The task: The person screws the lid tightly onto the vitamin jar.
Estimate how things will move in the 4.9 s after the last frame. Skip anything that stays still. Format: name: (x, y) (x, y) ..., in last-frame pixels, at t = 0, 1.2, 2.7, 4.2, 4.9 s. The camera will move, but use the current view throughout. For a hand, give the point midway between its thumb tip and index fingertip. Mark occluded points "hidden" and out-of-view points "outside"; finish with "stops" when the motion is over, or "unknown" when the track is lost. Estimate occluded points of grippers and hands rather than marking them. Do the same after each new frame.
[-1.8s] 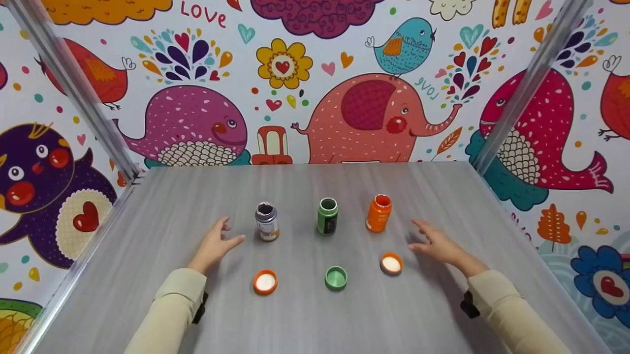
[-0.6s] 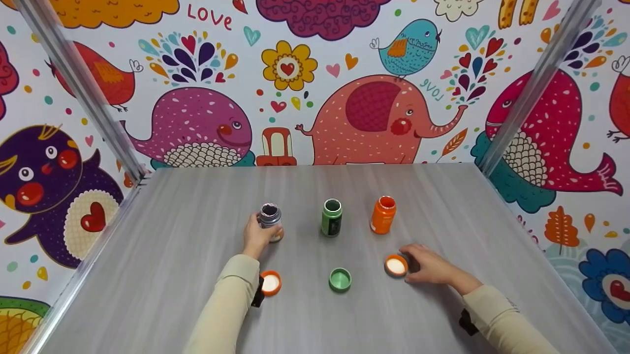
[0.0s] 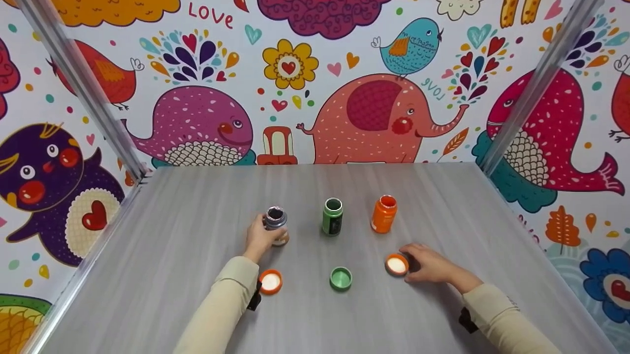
gray-purple vitamin jar: (277, 226) (305, 247) stops
gray lid with orange inside: (397, 265) (396, 264) (328, 232) (306, 232) (306, 234)
left hand: (276, 226) (306, 248) stops
right hand: (402, 269) (393, 270) (326, 238) (302, 240) (303, 244)

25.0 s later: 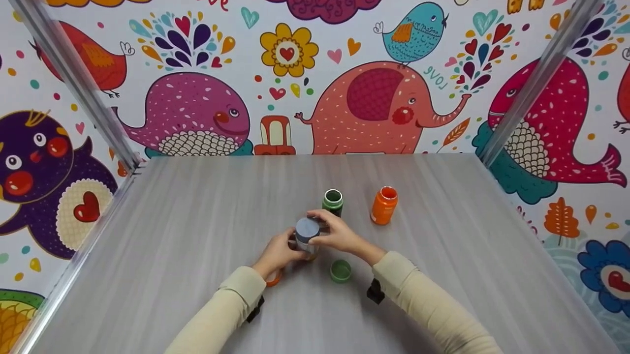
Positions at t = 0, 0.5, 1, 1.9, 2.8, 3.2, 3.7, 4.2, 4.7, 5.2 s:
gray-purple vitamin jar: (306, 245) (297, 232) (285, 223) (277, 214) stops
gray lid with orange inside: (307, 228) (296, 217) (284, 210) (275, 201) stops
green jar: (332, 203) (332, 203) (332, 203) (332, 208) (330, 211) (321, 224) (320, 237) stops
left hand: (307, 246) (297, 236) (284, 226) (275, 220) (270, 233) (291, 243) (309, 245) (317, 242) (322, 240) (320, 245)
right hand: (308, 232) (334, 218) (349, 212) (337, 209) (329, 213) (321, 226) (320, 238) (334, 261) (335, 277) (342, 271)

